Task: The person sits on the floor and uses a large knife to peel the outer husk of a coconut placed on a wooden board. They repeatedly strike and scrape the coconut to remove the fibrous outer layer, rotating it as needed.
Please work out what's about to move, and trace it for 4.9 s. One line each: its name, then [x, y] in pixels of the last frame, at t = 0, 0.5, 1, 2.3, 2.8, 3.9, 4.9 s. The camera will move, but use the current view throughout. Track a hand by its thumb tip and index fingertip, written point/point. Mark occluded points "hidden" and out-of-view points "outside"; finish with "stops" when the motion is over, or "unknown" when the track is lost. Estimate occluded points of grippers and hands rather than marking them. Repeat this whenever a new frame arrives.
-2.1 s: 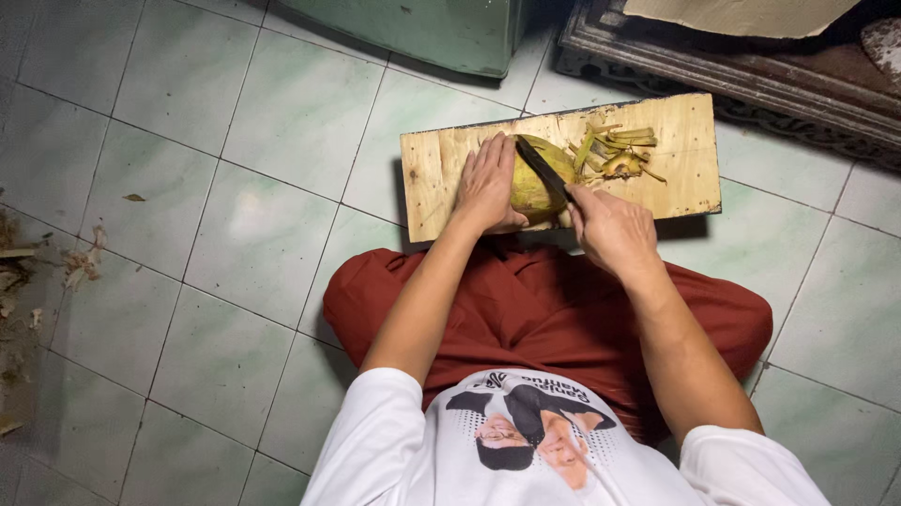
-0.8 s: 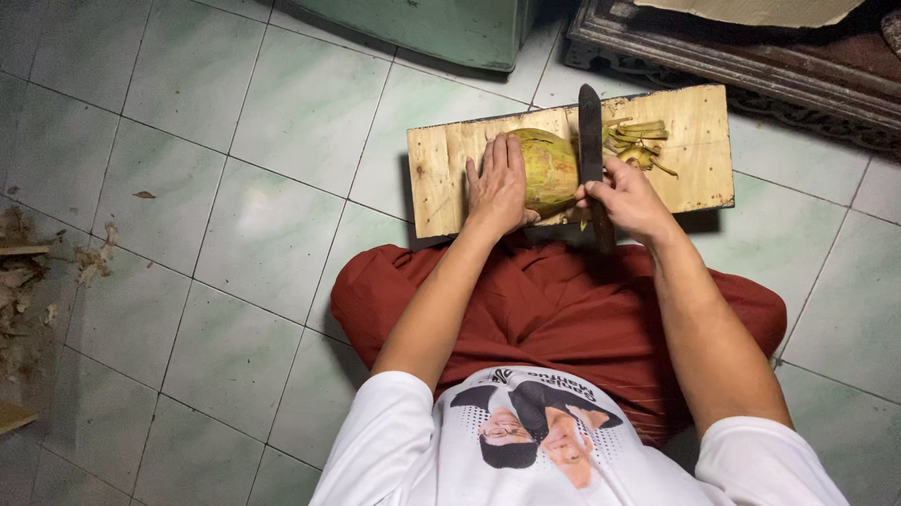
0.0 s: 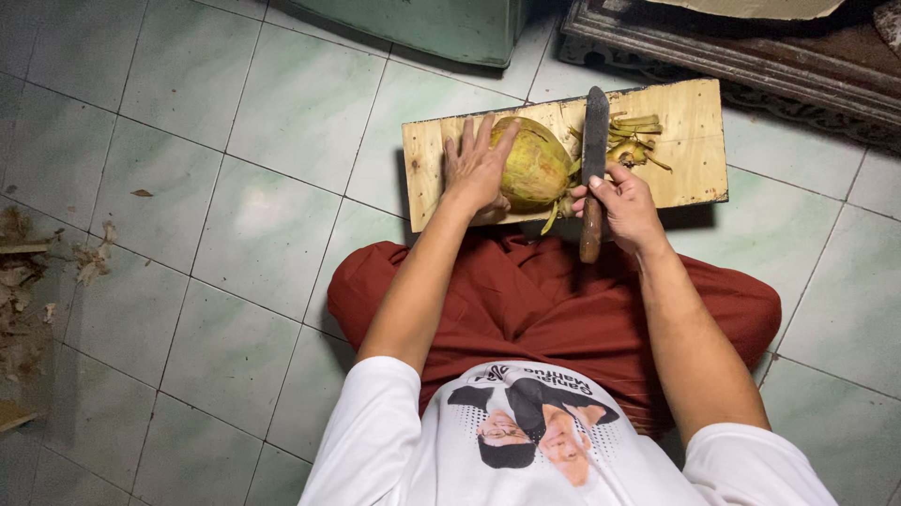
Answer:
green-yellow coconut: [527, 166] [523, 148] [526, 149] [517, 146] [515, 147] [521, 148] [539, 152]
large knife with wooden handle: [593, 171] [606, 169] [594, 153] [579, 176] [563, 174] [572, 174] [558, 179]
left hand: [494, 190]/[517, 111] [563, 189]/[499, 119] [550, 165]/[499, 118] [543, 159]/[489, 118] [542, 161]/[488, 121] [535, 174]/[493, 119] [553, 199]/[497, 118]
right hand: [594, 180]/[586, 172] [593, 177]/[594, 155] [568, 164]/[587, 148] [548, 196]/[575, 186] [551, 186]/[568, 171] [560, 190]/[577, 175] [558, 191]/[556, 170]

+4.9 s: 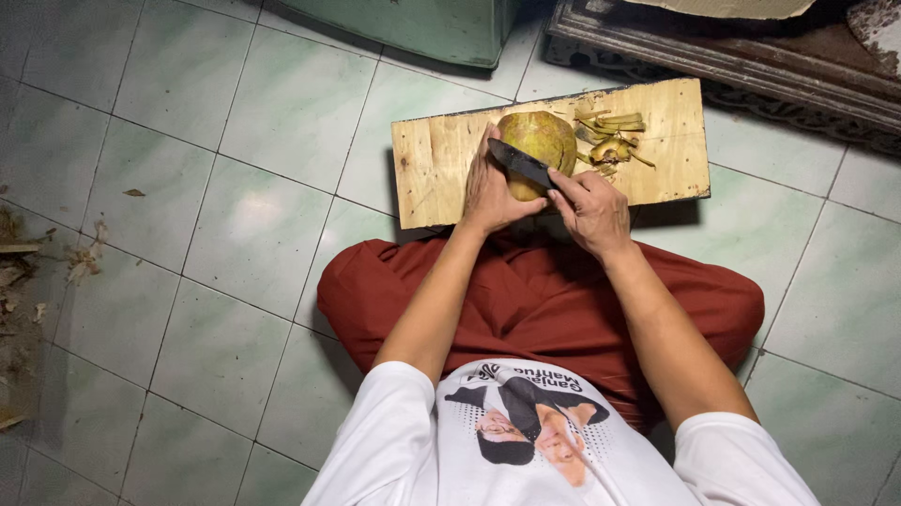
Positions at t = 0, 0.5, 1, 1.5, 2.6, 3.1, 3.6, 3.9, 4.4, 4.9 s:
large knife with wooden handle: [553, 180] [555, 195] [548, 183] [546, 174] [556, 151] [566, 146] [571, 147] [571, 120] [563, 191] [557, 183]
right hand: [553, 192]/[551, 171] [555, 207]/[553, 185] [546, 195]/[545, 174] [547, 187]/[547, 167] [554, 163]/[557, 144] [561, 155]/[566, 137] [566, 152]/[571, 139] [572, 124]/[576, 113] [559, 203]/[559, 182] [548, 195]/[552, 176]

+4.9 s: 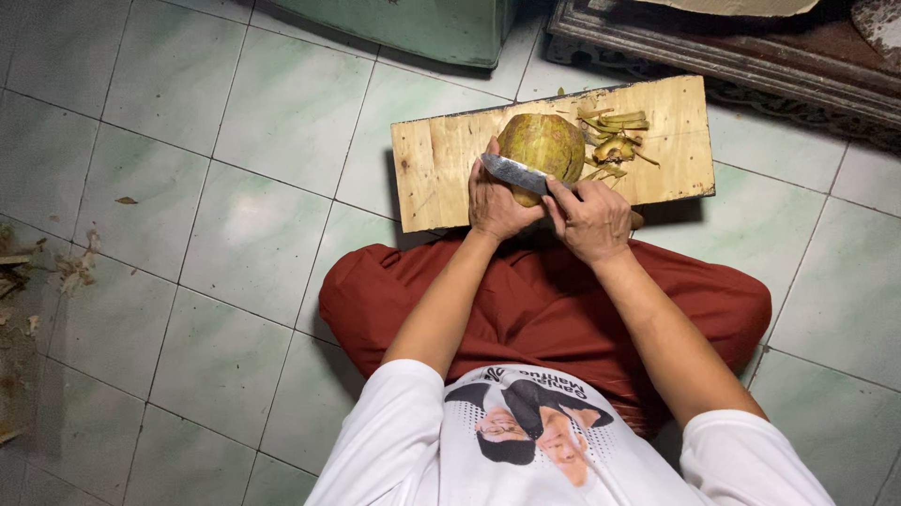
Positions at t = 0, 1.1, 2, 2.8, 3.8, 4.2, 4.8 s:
large knife with wooden handle: [555, 187] [559, 174] [560, 151] [563, 157] [579, 136] [576, 150] [563, 171]
left hand: [555, 202]/[490, 134] [549, 202]/[497, 158] [549, 202]/[494, 140] [556, 187]/[491, 136] [558, 190]/[494, 140] [560, 187]/[494, 138] [553, 194]/[501, 123]
right hand: [546, 199]/[549, 180] [553, 185]/[555, 165] [558, 163]/[563, 145] [560, 166]/[566, 149] [583, 142]/[588, 134] [577, 157]/[585, 143] [559, 180]/[566, 162]

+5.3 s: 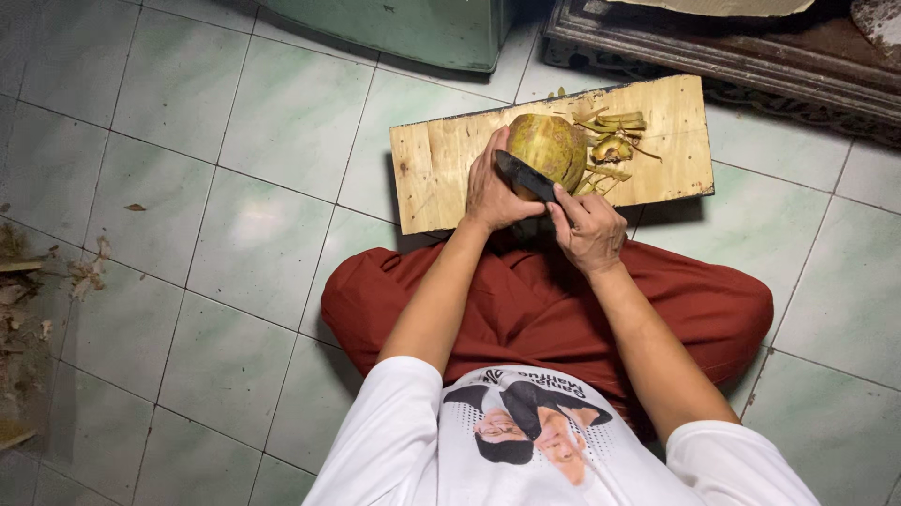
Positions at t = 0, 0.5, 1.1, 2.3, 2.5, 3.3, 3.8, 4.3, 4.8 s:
large knife with wooden handle: [556, 194] [563, 192] [564, 176] [572, 129] [579, 147] [569, 130] [563, 173] [555, 196] [559, 188]
right hand: [552, 205]/[556, 188] [560, 203]/[567, 185] [563, 187]/[570, 169] [571, 142]/[577, 130] [581, 153]/[586, 139] [567, 135]/[574, 129] [563, 183]/[567, 165] [552, 208]/[556, 190] [558, 196]/[564, 180]

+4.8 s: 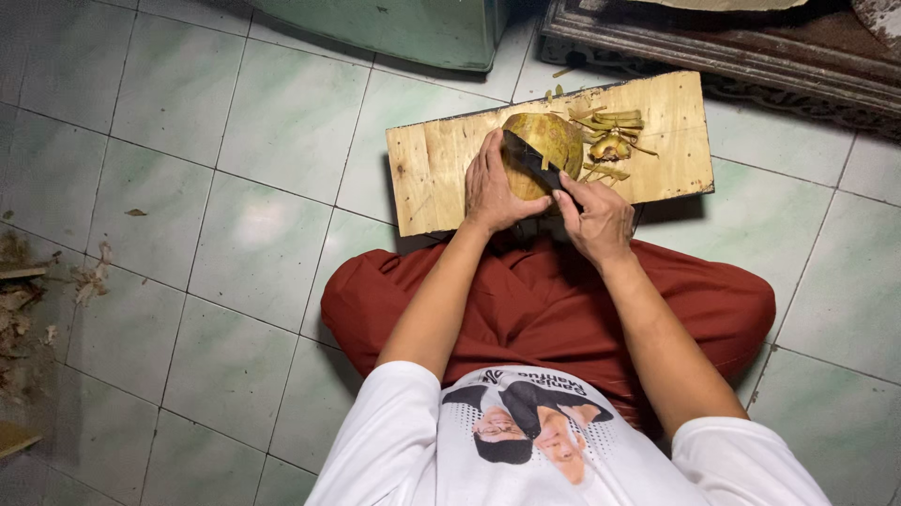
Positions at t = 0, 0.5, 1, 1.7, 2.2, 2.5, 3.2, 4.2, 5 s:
large knife with wooden handle: [559, 184] [562, 166] [566, 147] [573, 138] [555, 185] [559, 195] [552, 172] [560, 153] [558, 116]
right hand: [558, 192]/[563, 176] [562, 177]/[566, 160] [565, 158]/[569, 143] [574, 148]/[578, 131] [550, 199]/[552, 180] [554, 207]/[556, 186] [547, 185]/[551, 164] [556, 163]/[560, 148] [558, 120]/[562, 114]

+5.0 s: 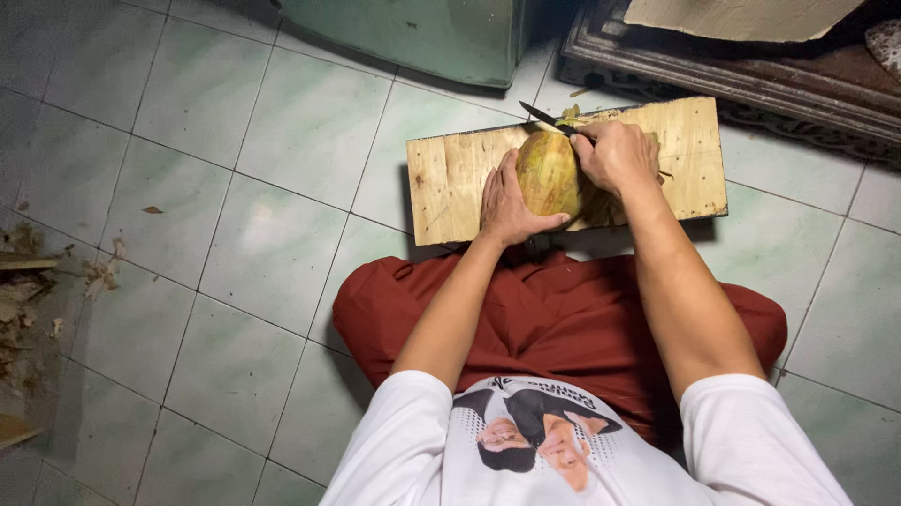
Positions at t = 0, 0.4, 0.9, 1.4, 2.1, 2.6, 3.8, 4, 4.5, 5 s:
large knife with wooden handle: [576, 134] [566, 171] [565, 203] [573, 184] [557, 189] [564, 180] [573, 169] [587, 176] [582, 164] [581, 176]
left hand: [564, 219]/[511, 146] [563, 210]/[513, 151] [564, 214]/[513, 144] [567, 215]/[514, 151] [558, 198]/[515, 142] [566, 197]/[520, 152] [566, 214]/[515, 154] stops
right hand: [575, 138]/[580, 132] [561, 182]/[568, 166] [556, 215]/[561, 197] [567, 196]/[572, 179] [548, 201]/[555, 183] [555, 191]/[562, 174] [565, 179]/[573, 164] [581, 184]/[588, 169] [577, 172]/[584, 161] [576, 190]/[583, 174]

